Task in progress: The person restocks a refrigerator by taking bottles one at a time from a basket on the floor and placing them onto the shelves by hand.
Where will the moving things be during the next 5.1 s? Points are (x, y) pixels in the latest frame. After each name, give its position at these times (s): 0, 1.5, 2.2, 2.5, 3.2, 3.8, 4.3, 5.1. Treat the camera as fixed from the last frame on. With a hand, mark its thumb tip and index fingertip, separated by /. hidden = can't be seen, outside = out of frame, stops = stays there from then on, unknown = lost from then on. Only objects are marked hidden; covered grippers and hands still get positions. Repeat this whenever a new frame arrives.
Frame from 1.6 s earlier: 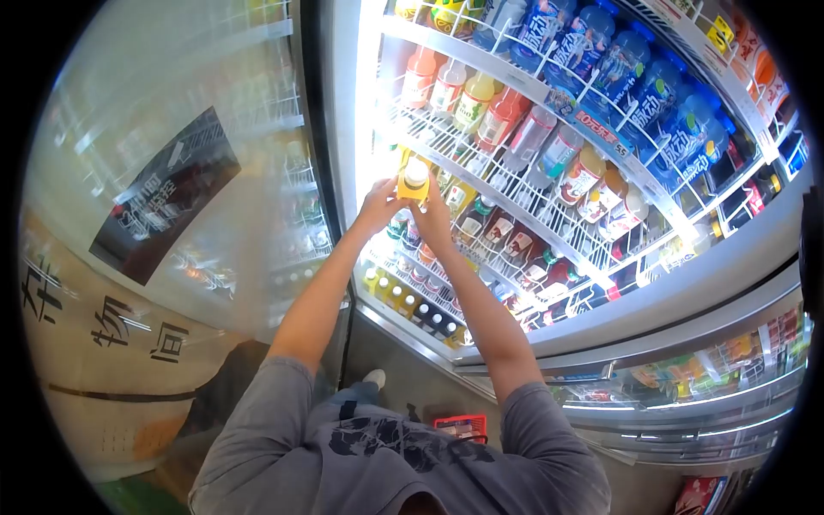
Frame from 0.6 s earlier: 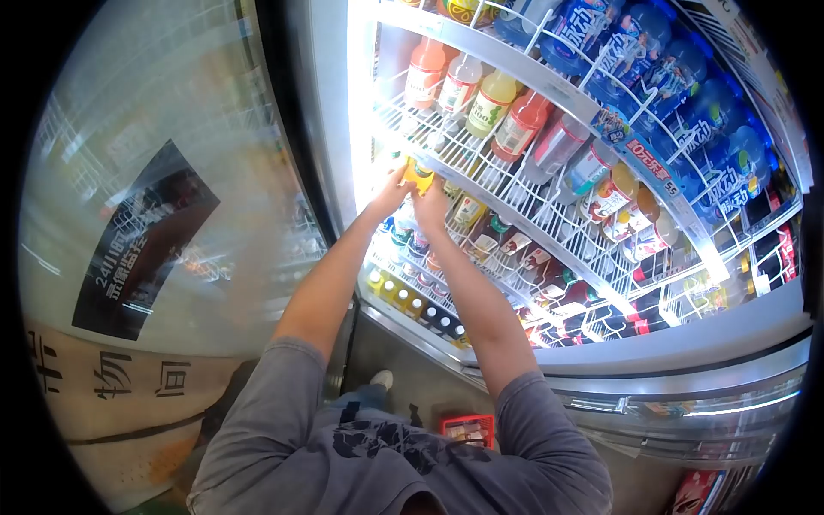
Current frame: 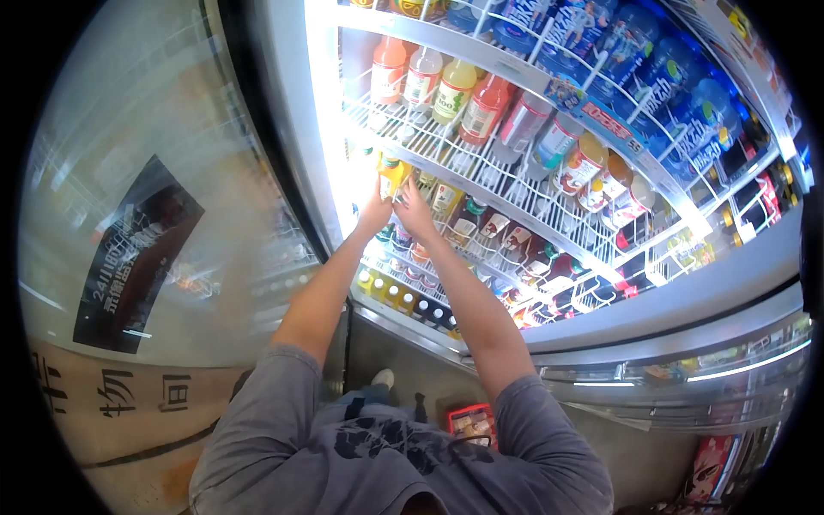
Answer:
pale yellow tea bottle with white and red label: hidden (483, 427) (483, 427) (483, 427) (485, 425) (479, 426) (494, 441) (562, 466)
left hand: (387, 199)/(376, 175) (518, 460)/(521, 458) (473, 440)/(471, 441) (490, 438)/(487, 438) (476, 422)/(473, 420) (474, 428)/(472, 427) (490, 448)/(490, 439) (541, 482)/(556, 462)
right hand: (390, 202)/(412, 176) outside/(524, 505) (487, 476)/(481, 471) (491, 461)/(487, 458) (483, 429)/(489, 431) (478, 430)/(480, 432) (491, 450)/(496, 449) (553, 490)/(566, 481)

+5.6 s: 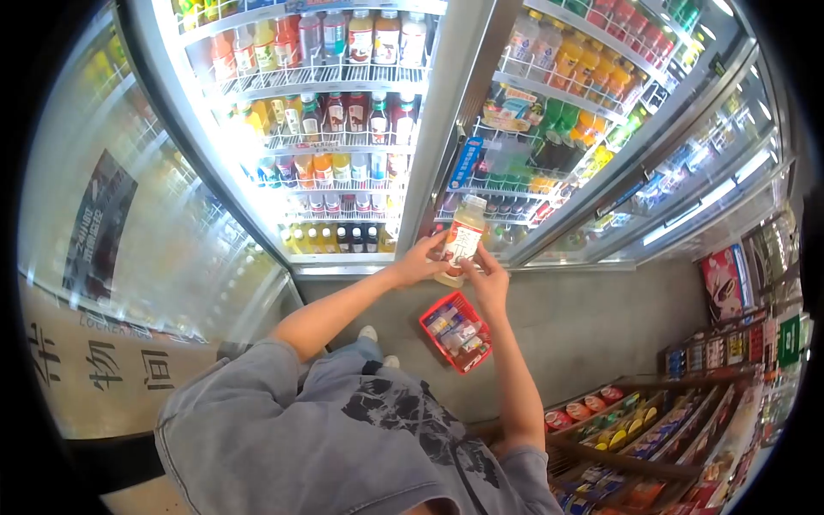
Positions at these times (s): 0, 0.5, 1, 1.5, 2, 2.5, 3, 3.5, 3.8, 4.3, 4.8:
pale yellow tea bottle with white and red label: (462, 241) (410, 207) (352, 125) (340, 51) (355, 29) (354, 37) (355, 41) stops
left hand: (448, 267)/(450, 230) (398, 223)/(396, 201) (343, 147)/(338, 131) (332, 67)/(324, 47) (346, 44)/(340, 24) (348, 51)/(343, 39) (350, 51)/(346, 44) (363, 61)/(361, 51) (423, 73)/(426, 63) (510, 235)/(513, 229) (439, 305)/(441, 301)
right hand: (464, 262)/(478, 244) (412, 230)/(428, 203) (360, 150)/(374, 120) (346, 71)/(356, 43) (358, 49)/(370, 29) (358, 58)/(369, 38) (361, 58)/(371, 42) (388, 76)/(406, 59) (463, 104)/(472, 89) (556, 281)/(562, 278) (490, 358)/(494, 359)

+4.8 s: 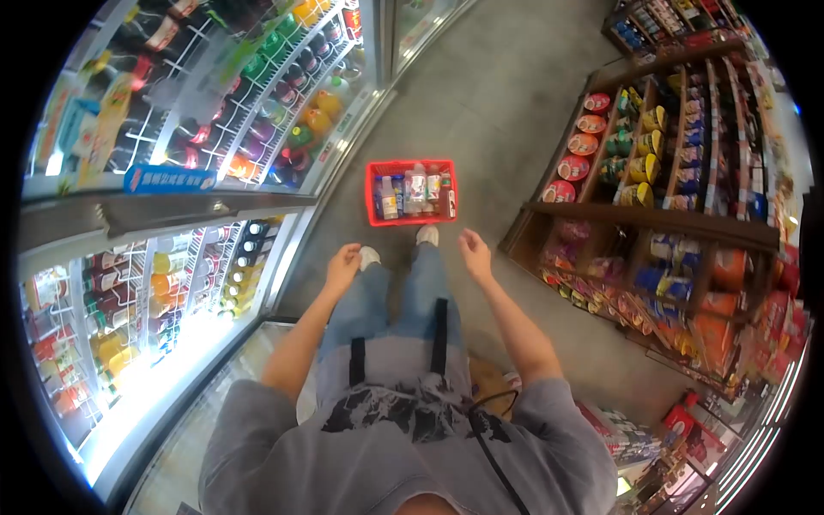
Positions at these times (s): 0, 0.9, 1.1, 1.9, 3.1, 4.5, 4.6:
whitish drink bottle with white and red label: (417, 183) (419, 178) (418, 178) (425, 202) (291, 260) hidden hidden
left hand: (359, 255)/(357, 245) (410, 194)/(404, 193) (413, 189)/(407, 188) (423, 217)/(417, 210) (303, 281)/(263, 254) unknown
right hand: (460, 238)/(465, 229) (423, 195)/(430, 189) (417, 190)/(425, 185) (429, 222)/(432, 214) (318, 278)/(308, 233) unknown

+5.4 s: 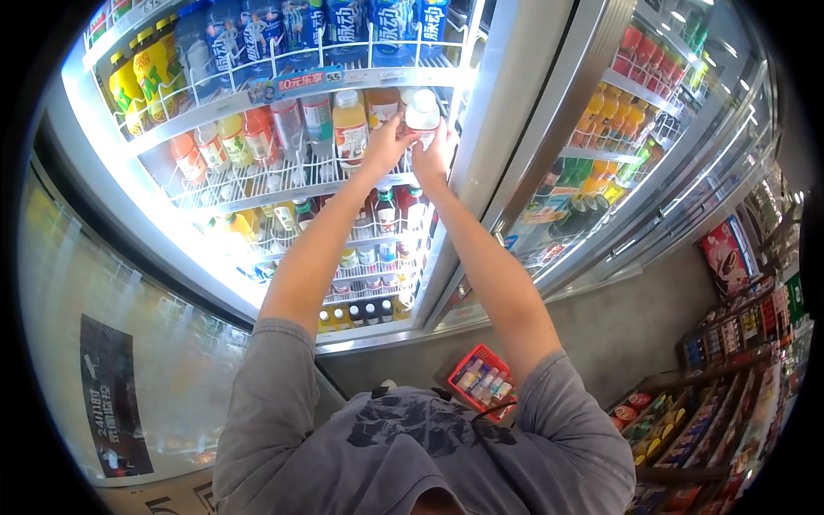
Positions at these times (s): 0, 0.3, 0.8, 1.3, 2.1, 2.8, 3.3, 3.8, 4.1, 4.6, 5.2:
cloudy white C100 lemon drink bottle: (469, 375) (469, 375) (469, 375) (469, 375) (469, 375) (469, 375) (469, 375) (469, 375) (468, 375) (480, 380) (518, 367)
left hand: (417, 136)/(406, 113) (417, 137)/(403, 118) (406, 142)/(393, 120) (472, 192)/(470, 170) (559, 356)/(560, 350) (472, 389)/(472, 385) (473, 384)/(471, 381) (466, 376)/(462, 371) (469, 375)/(465, 376) (483, 378)/(481, 380) (517, 369)/(517, 364)
right hand: (419, 143)/(446, 118) (422, 143)/(444, 116) (406, 161)/(440, 135) (519, 235)/(542, 205) (592, 394)/(595, 388) (501, 401)/(502, 401) (482, 398)/(483, 398) (473, 381)/(476, 380) (470, 378)/(471, 380) (485, 382)/(485, 382) (520, 374)/(524, 364)

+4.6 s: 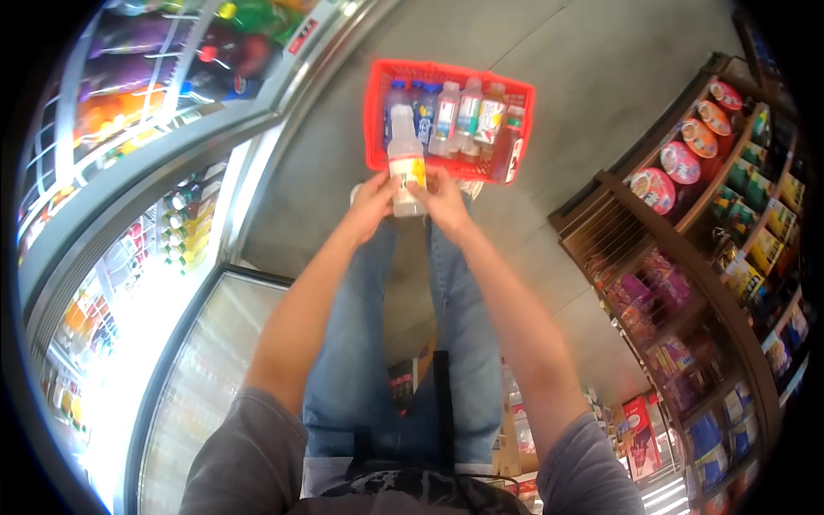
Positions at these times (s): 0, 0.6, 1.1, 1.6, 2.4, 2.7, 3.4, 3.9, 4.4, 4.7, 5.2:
cloudy white C100 lemon drink bottle: (407, 165) (333, 406) hidden hidden hidden hidden hidden hidden hidden hidden hidden
left hand: (398, 177)/(403, 172) (307, 476)/(307, 413) unknown
right hand: (408, 184)/(418, 170) (338, 489)/(340, 410) unknown

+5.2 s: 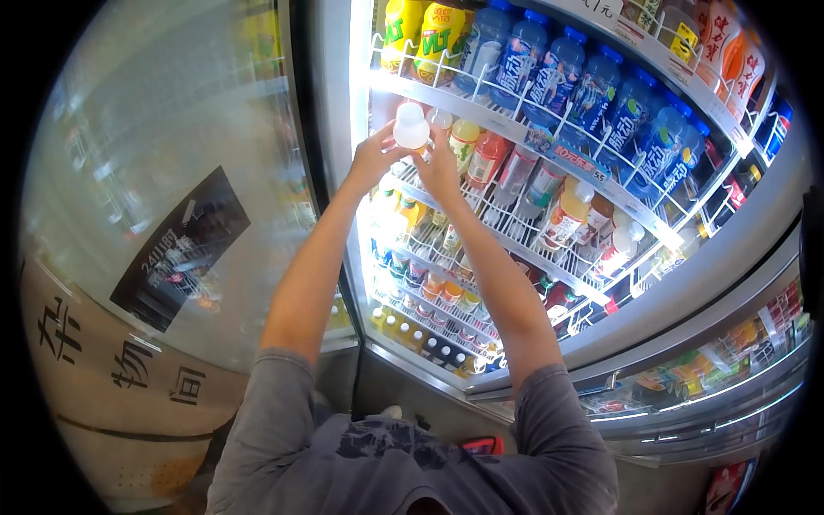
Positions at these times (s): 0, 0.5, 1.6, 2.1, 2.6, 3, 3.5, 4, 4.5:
cloudy white C100 lemon drink bottle: (411, 130) (427, 129) (436, 137) hidden hidden hidden hidden hidden hidden
left hand: (413, 149)/(400, 119) (434, 146)/(418, 123) (456, 176)/(436, 153) (582, 375)/(589, 365) (584, 488)/(589, 486) (554, 492)/(556, 490) (502, 481)/(504, 480) (481, 487)/(482, 485) (475, 497)/(472, 492)
right hand: (412, 152)/(428, 124) (419, 153)/(437, 137) (491, 211)/(502, 190) (595, 438)/(604, 421) outside outside outside/(517, 513) (484, 513)/(483, 513) (477, 505)/(478, 505)

